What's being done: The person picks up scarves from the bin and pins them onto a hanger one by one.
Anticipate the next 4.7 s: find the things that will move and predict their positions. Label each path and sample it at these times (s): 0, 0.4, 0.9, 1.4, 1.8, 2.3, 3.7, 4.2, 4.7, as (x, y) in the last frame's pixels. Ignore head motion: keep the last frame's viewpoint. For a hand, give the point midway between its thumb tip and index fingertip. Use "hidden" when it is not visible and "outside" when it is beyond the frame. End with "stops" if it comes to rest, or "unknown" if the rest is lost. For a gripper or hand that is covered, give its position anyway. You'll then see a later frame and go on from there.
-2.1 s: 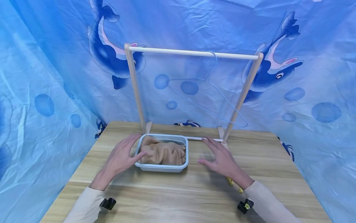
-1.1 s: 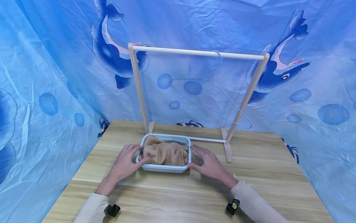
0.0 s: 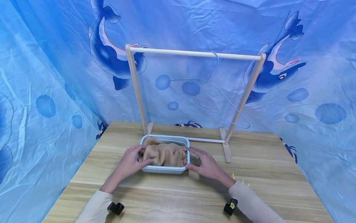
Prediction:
left hand: (146, 154) (146, 153) (147, 149) (145, 151) (146, 156) (149, 159) (149, 152) (148, 152) (148, 146)

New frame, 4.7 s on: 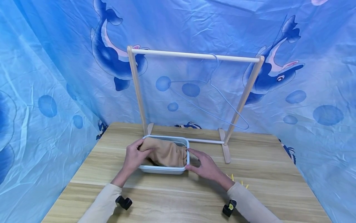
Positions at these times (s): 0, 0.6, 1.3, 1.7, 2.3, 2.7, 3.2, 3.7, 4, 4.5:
tan scarf: (164, 152) (162, 149) (161, 146) (159, 144) (157, 143) (158, 142) (158, 141) (160, 141) (161, 142) (170, 145)
left hand: (148, 146) (147, 141) (144, 134) (142, 128) (138, 124) (138, 122) (138, 121) (140, 121) (142, 121) (151, 122)

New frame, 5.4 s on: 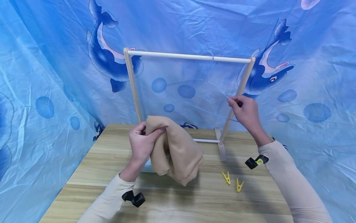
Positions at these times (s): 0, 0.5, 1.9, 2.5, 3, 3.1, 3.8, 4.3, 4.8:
light blue wire hanger: (206, 94) (206, 90) (188, 120) (177, 123) (176, 123) (176, 123) (171, 127) (172, 125) (172, 122)
right hand: (227, 100) (230, 95) (210, 123) (201, 132) (198, 134) (198, 134) (194, 140) (196, 136) (198, 132)

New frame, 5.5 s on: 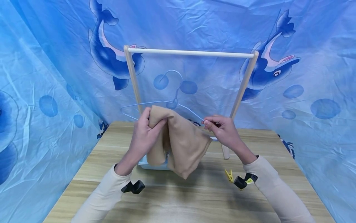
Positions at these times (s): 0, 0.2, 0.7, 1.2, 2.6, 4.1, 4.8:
tan scarf: (177, 140) (177, 139) (178, 139) (180, 140) (178, 143) (172, 150) (171, 151)
left hand: (159, 117) (160, 116) (160, 108) (159, 110) (162, 114) (148, 124) (141, 122)

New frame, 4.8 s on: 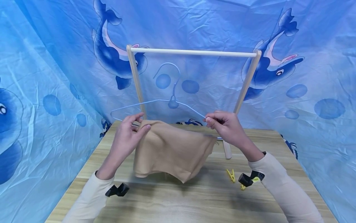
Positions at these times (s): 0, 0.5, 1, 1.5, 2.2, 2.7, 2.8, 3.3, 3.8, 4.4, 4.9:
left hand: (143, 120) (146, 129) (175, 142) (173, 139) (171, 128) (179, 135) (182, 138) (182, 136) (178, 136) (177, 133) (181, 137)

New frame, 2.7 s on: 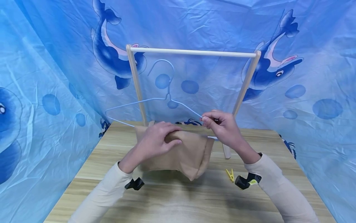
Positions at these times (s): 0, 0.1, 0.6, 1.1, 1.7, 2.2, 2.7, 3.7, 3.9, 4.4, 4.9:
left hand: (179, 137) (181, 139) (181, 138) (177, 138) (176, 135) (180, 139) (184, 140) (160, 131) (145, 123) (125, 113) (127, 111)

